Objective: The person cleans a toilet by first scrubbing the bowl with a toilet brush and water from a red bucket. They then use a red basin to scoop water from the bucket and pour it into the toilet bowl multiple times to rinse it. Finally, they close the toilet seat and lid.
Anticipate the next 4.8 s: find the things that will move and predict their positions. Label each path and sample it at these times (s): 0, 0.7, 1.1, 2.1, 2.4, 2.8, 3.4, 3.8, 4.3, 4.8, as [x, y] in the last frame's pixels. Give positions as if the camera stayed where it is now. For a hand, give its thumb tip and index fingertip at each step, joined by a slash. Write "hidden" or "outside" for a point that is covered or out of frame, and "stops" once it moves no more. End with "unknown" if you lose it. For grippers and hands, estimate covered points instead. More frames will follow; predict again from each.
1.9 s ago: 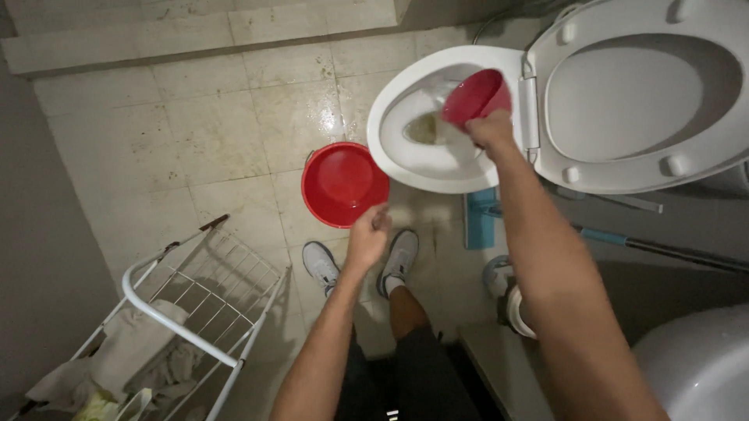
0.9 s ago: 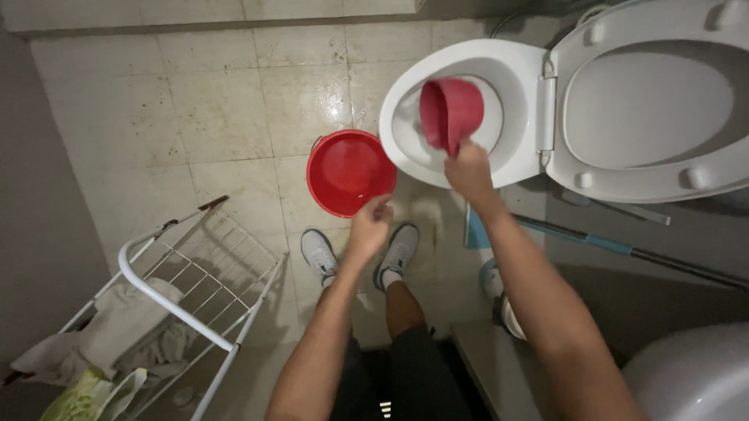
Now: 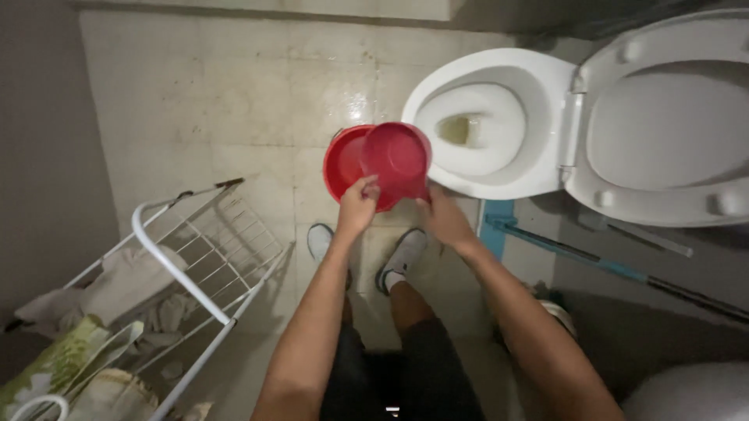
red plastic water dipper: [396, 159] [375, 132] [359, 138] [483, 217] [537, 246] [568, 242] [579, 198] [575, 164] [582, 116] [523, 112]
left hand: [375, 186]/[375, 177] [336, 164]/[336, 158] [338, 165]/[337, 161] [417, 215]/[418, 202] [459, 233]/[460, 221] [481, 243]/[479, 231] [491, 230]/[490, 218] [481, 214]/[482, 199] [438, 210]/[442, 196] [427, 208]/[426, 194]
right hand: [418, 198]/[424, 192] [391, 159]/[396, 156] [379, 152]/[383, 159] [487, 259]/[485, 277] [540, 276]/[530, 284] [570, 272]/[563, 288] [588, 224]/[580, 235] [588, 180]/[585, 189] [597, 135]/[590, 141] [543, 135]/[538, 145]

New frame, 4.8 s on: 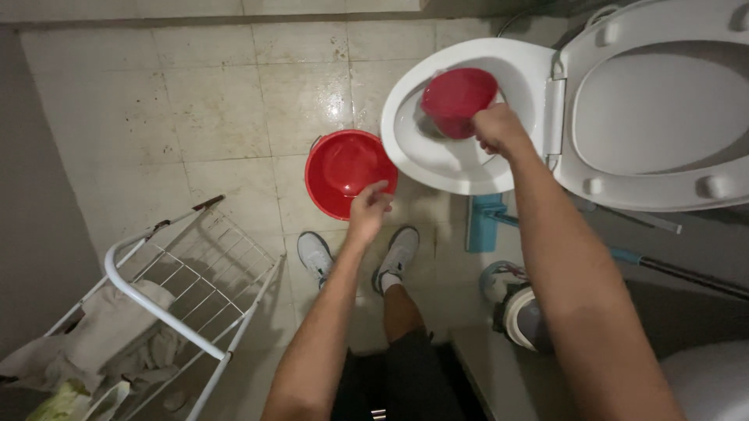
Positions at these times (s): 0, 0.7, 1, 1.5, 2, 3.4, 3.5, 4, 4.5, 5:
red plastic water dipper: [460, 102] [433, 144] [439, 160] [473, 191] [508, 193] [329, 127] [329, 123] [321, 140] [302, 130] [284, 154]
left hand: [388, 196]/[387, 183] [385, 197]/[384, 186] [383, 199]/[384, 188] [383, 200]/[385, 188] [386, 201]/[385, 187] [280, 159]/[275, 152] [281, 155]/[276, 150] [289, 155]/[290, 151] [283, 168]/[282, 162] [310, 189]/[326, 192]
right hand: [478, 120]/[476, 130] [454, 167]/[459, 168] [456, 183]/[460, 183] [488, 214]/[490, 220] [529, 205]/[526, 216] [337, 163]/[347, 148] [339, 157]/[345, 147] [334, 167]/[339, 165] [329, 170]/[336, 159] [310, 226]/[315, 204]

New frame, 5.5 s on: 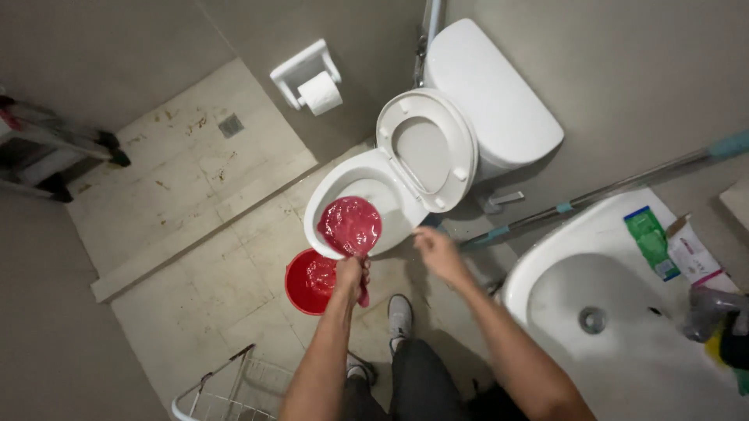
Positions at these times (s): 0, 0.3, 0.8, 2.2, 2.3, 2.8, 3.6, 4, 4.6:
red plastic water dipper: [350, 226] [368, 205] [390, 151] [409, 156] [407, 154] [380, 148] [382, 151] [385, 141] [367, 131]
left hand: [361, 252]/[366, 258] [376, 233]/[379, 234] [397, 185]/[401, 185] [405, 184]/[406, 196] [402, 182]/[403, 194] [377, 180]/[381, 184] [382, 169]/[382, 174] [387, 157]/[387, 162] [377, 144]/[373, 153]
right hand: [418, 238]/[415, 232] [442, 220]/[439, 212] [455, 233]/[448, 225] [451, 202]/[446, 193] [449, 203]/[445, 195] [443, 192]/[438, 188] [426, 173]/[423, 169] [422, 174]/[419, 171] [410, 161]/[405, 156]

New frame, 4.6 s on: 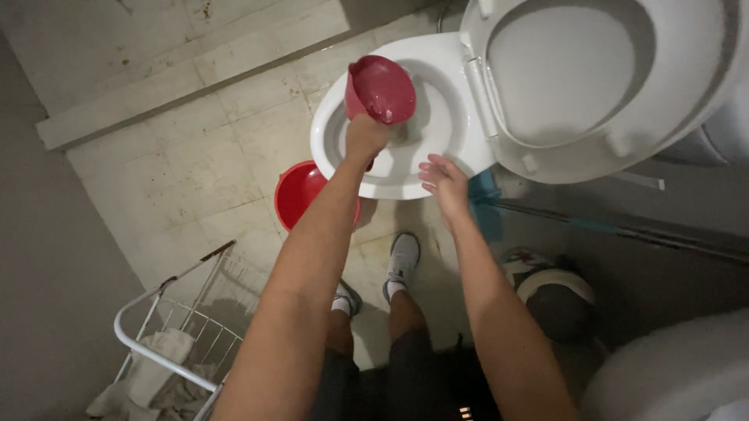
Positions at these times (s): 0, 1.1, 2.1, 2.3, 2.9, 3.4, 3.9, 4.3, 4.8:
red plastic water dipper: [380, 90] [326, 112] [354, 162] [367, 162] [434, 151] [467, 143] [441, 129] [351, 124] [295, 141]
white toilet seat ring: [583, 70] [583, 70] [583, 70] [583, 70] [583, 70] [583, 70] [598, 86] [476, 84] [418, 112]
left hand: [390, 123]/[380, 131] [329, 142]/[326, 143] [346, 193]/[343, 195] [372, 198]/[358, 197] [426, 184]/[423, 184] [455, 177]/[450, 194] [421, 173]/[420, 180] [345, 177]/[356, 184] [294, 191]/[305, 198]
right hand: [432, 172]/[429, 156] [429, 193]/[424, 182] [435, 214]/[432, 205] [448, 225]/[442, 212] [464, 233]/[457, 217] [602, 143]/[637, 121] [672, 128]/[686, 121] [506, 163]/[520, 145] [399, 197]/[403, 183]

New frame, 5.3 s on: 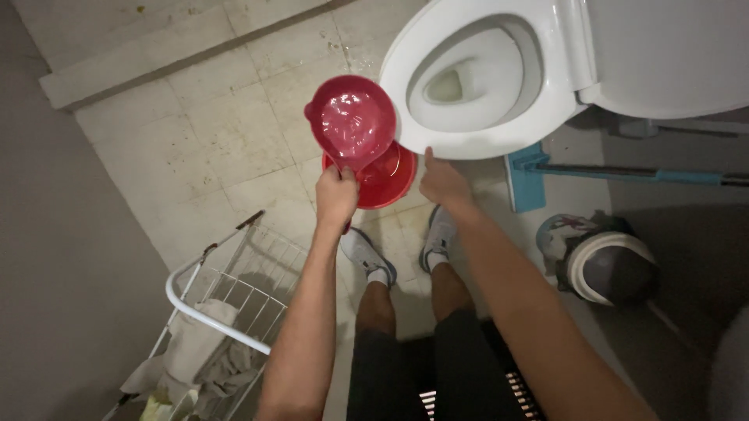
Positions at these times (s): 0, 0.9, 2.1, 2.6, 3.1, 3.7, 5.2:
red plastic water dipper: [352, 119] [441, 49] outside outside [369, 14] [361, 85] [456, 170]
left hand: [345, 166]/[350, 175] [434, 98]/[419, 100] [450, 40]/[437, 43] [424, 44]/[414, 48] [383, 66]/[372, 70] [373, 129]/[361, 129] [450, 212]/[440, 204]
right hand: [428, 185]/[431, 148] [472, 183]/[486, 159] [504, 154]/[518, 134] [502, 150]/[512, 131] [482, 147]/[491, 129] [460, 165]/[468, 146] [484, 236]/[488, 221]

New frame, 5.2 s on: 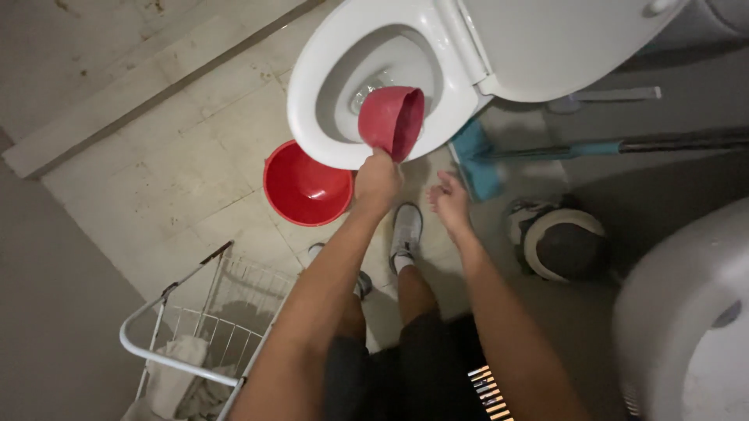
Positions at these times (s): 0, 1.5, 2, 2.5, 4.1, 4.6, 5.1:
red plastic water dipper: [391, 122] [476, 46] [381, 112] [298, 134] [319, 129] [355, 101] [353, 82]
white toilet lid: [568, 33] [568, 33] [568, 33] [470, 52] [316, 57] stops
left hand: [391, 164]/[381, 159] [479, 99]/[463, 98] [378, 160]/[374, 160] [313, 183]/[312, 183] [327, 173]/[328, 179] [357, 150]/[357, 161] [358, 130]/[359, 142]
right hand: [435, 188]/[439, 173] [456, 182]/[461, 167] [591, 99]/[629, 80] [491, 120]/[492, 117] [433, 67]/[443, 32] unknown

